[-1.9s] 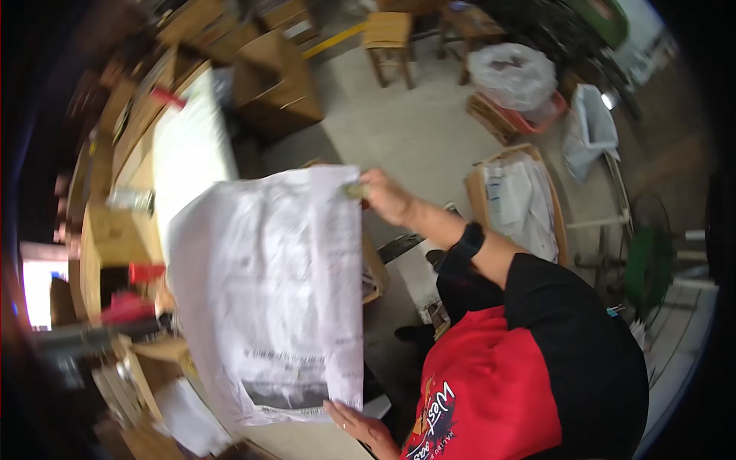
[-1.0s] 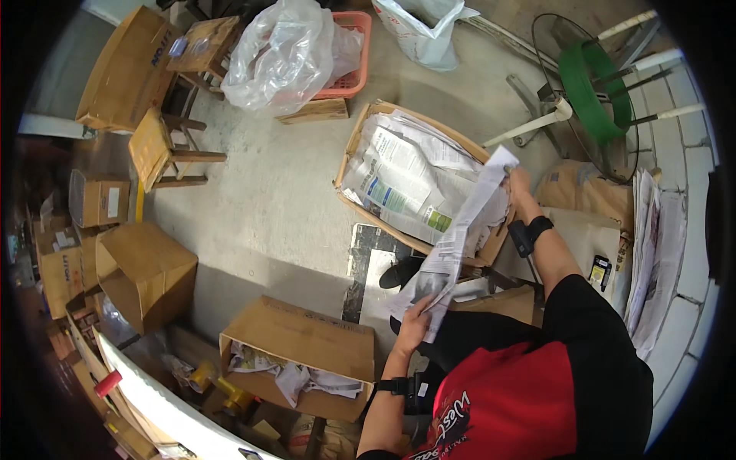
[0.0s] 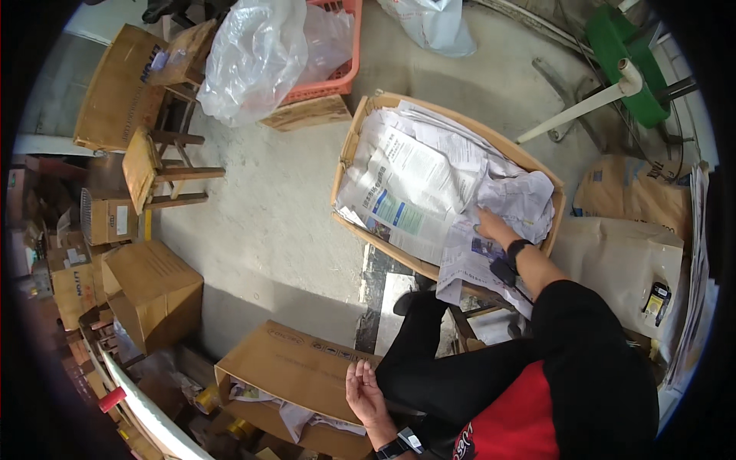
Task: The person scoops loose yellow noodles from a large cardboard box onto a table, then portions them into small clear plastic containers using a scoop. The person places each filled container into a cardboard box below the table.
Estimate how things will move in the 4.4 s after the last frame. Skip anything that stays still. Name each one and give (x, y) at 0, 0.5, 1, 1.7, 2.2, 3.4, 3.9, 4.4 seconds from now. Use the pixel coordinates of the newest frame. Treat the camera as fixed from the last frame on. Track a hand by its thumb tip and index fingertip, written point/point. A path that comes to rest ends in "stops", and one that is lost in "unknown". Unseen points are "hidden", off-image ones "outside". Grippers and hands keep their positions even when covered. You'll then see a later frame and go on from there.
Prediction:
newspaper sheet: (495, 239) (504, 237) (482, 233) (556, 209) (492, 241) (477, 229) hidden hidden
left hand: (349, 378)/(352, 364) (366, 406)/(369, 391) (368, 452)/(368, 438) outside/(419, 457) (415, 457)/(414, 447) outside/(440, 452) outside outside
right hand: (476, 229)/(476, 206) (493, 272)/(489, 273) (485, 227)/(486, 220) (515, 163)/(510, 138) (457, 240)/(458, 237) (492, 245)/(494, 240) (379, 413)/(377, 406) outside

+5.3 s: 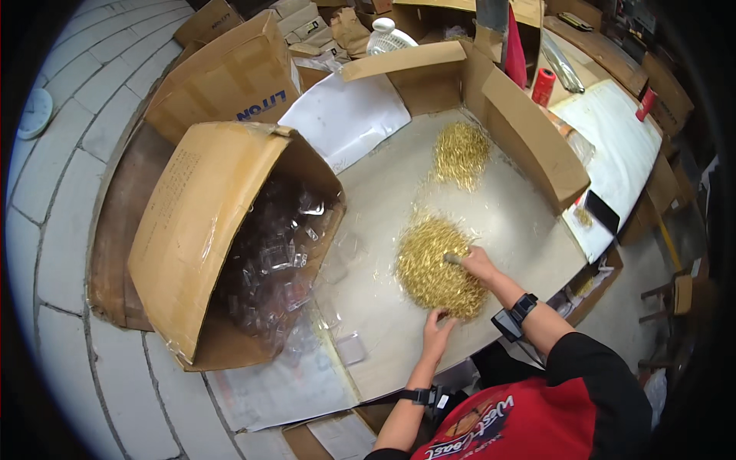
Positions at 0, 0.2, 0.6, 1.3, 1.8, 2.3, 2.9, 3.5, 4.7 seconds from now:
large clump of gold paper clips: (439, 267) (430, 273) (484, 252) (510, 246) (523, 254) (511, 214) (441, 147) (437, 140) (437, 140)
small clump of gold paper clips: (460, 154) (460, 154) (460, 154) (460, 154) (459, 155) (380, 143) (357, 233) (392, 215) (428, 255)
left hand: (454, 320)/(447, 310) (438, 321)/(439, 317) (413, 239)/(408, 245) (435, 212)/(433, 213) (458, 162)/(441, 142) (357, 162)/(342, 152) (352, 262)/(329, 256) (383, 237)/(366, 234) (381, 340)/(368, 330)
right hand: (447, 257)/(450, 252) (432, 262)/(438, 255) (495, 242)/(494, 234) (529, 250)/(528, 236) (548, 260)/(544, 251) (536, 216)/(538, 202) (455, 130)/(467, 125) (403, 191)/(399, 191) (441, 241)/(440, 241)

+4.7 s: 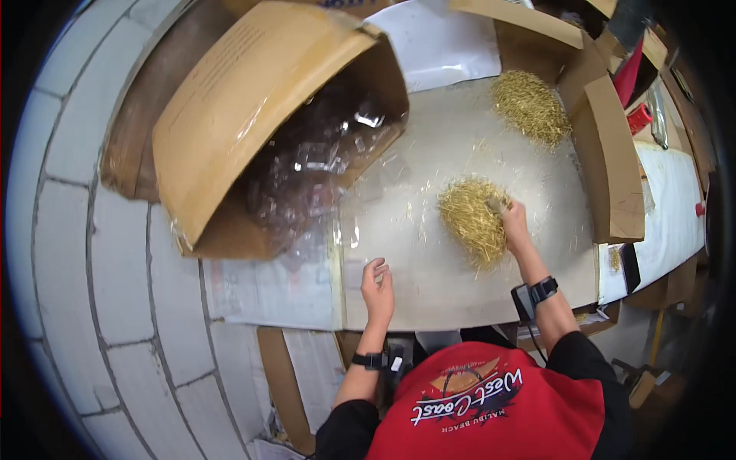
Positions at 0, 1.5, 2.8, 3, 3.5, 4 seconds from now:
small clump of gold paper clips: (475, 216) (558, 204) (470, 239) (468, 249) (478, 237) (495, 228)
right hand: (491, 208)/(489, 206) (592, 189)/(585, 189) (483, 212)/(495, 215) (489, 219)/(498, 223) (502, 213)/(513, 213) (522, 197)/(527, 198)

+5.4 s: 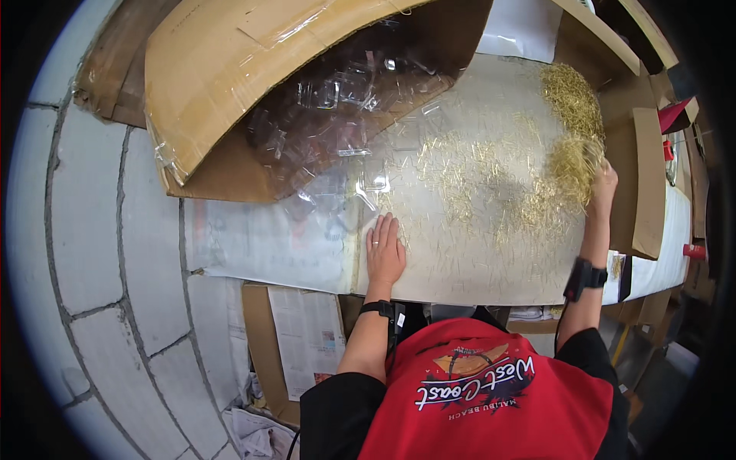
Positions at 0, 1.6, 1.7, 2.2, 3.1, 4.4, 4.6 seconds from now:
small clump of gold paper clips: (573, 168) (492, 69) stops
left hand: (397, 245)/(394, 223) (418, 240)/(414, 220) (433, 262)/(433, 250) (325, 314)/(321, 309) (357, 283)/(344, 264) (393, 254)/(372, 233) (369, 250)/(341, 238)
right hand: (588, 151)/(586, 150) (493, 128)/(491, 120) (486, 129)/(483, 123) (485, 170)/(472, 161) (414, 236)/(424, 220) (489, 281)/(491, 279) (492, 312)/(495, 310)

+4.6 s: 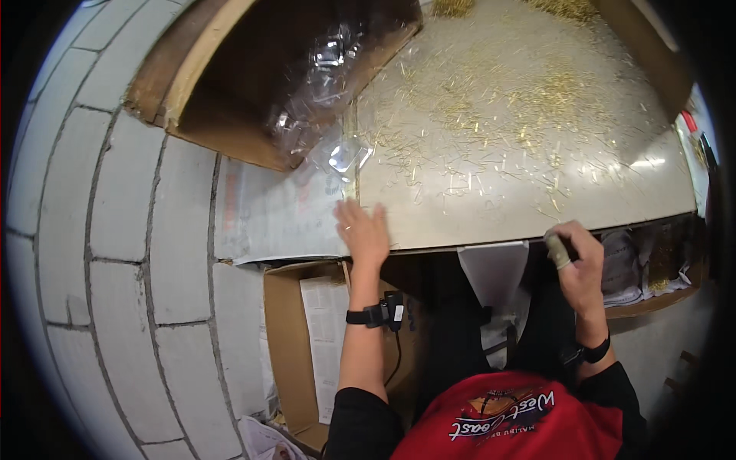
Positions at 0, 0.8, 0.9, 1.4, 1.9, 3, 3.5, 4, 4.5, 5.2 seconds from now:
small clear plastic container: (348, 155) (336, 148) (342, 159) (369, 195) (334, 188) (458, 293) (453, 331) (433, 334) (455, 306) (491, 312)
left hand: (380, 206)/(350, 200) (351, 152)/(341, 153) (347, 154)/(346, 155) (352, 185)/(367, 177) (321, 181)/(338, 181) (445, 271)/(459, 255) (449, 321)/(449, 308) (433, 322)/(426, 322) (444, 307)/(445, 303) (483, 304)/(492, 281)
right hand: (551, 241)/(554, 236) (560, 283)/(563, 275) (500, 247)/(502, 238) (366, 182)/(366, 184) (384, 176)/(393, 182) (458, 298)/(455, 289) (415, 185)/(412, 178) (664, 189)/(679, 179) (610, 144)/(627, 128) (503, 201)/(506, 174)

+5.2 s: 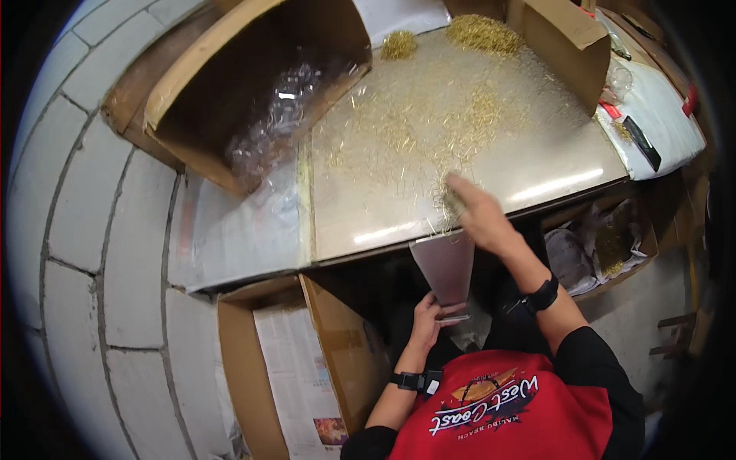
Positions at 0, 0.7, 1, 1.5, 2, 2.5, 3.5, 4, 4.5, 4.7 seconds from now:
small clear plastic container: (452, 314) (457, 311) (459, 314) (458, 309) (455, 309) (454, 311) (439, 318) (453, 314) (444, 310) (415, 311)
left hand: (442, 309)/(447, 289) (438, 295)/(453, 291) (440, 295)/(456, 295) (437, 291)/(453, 288) (433, 288)/(448, 288) (433, 292)/(449, 291) (418, 297)/(439, 294) (439, 297)/(444, 290) (444, 316)/(435, 290) (411, 312)/(409, 292)
right hand: (449, 200)/(449, 180) (470, 246)/(462, 224) (462, 209)/(464, 186) (448, 237)/(447, 213) (431, 252)/(424, 231) (491, 293)/(477, 277) (463, 334)/(447, 320) (471, 325)/(466, 303) (472, 320)/(472, 279) (441, 316)/(434, 282)

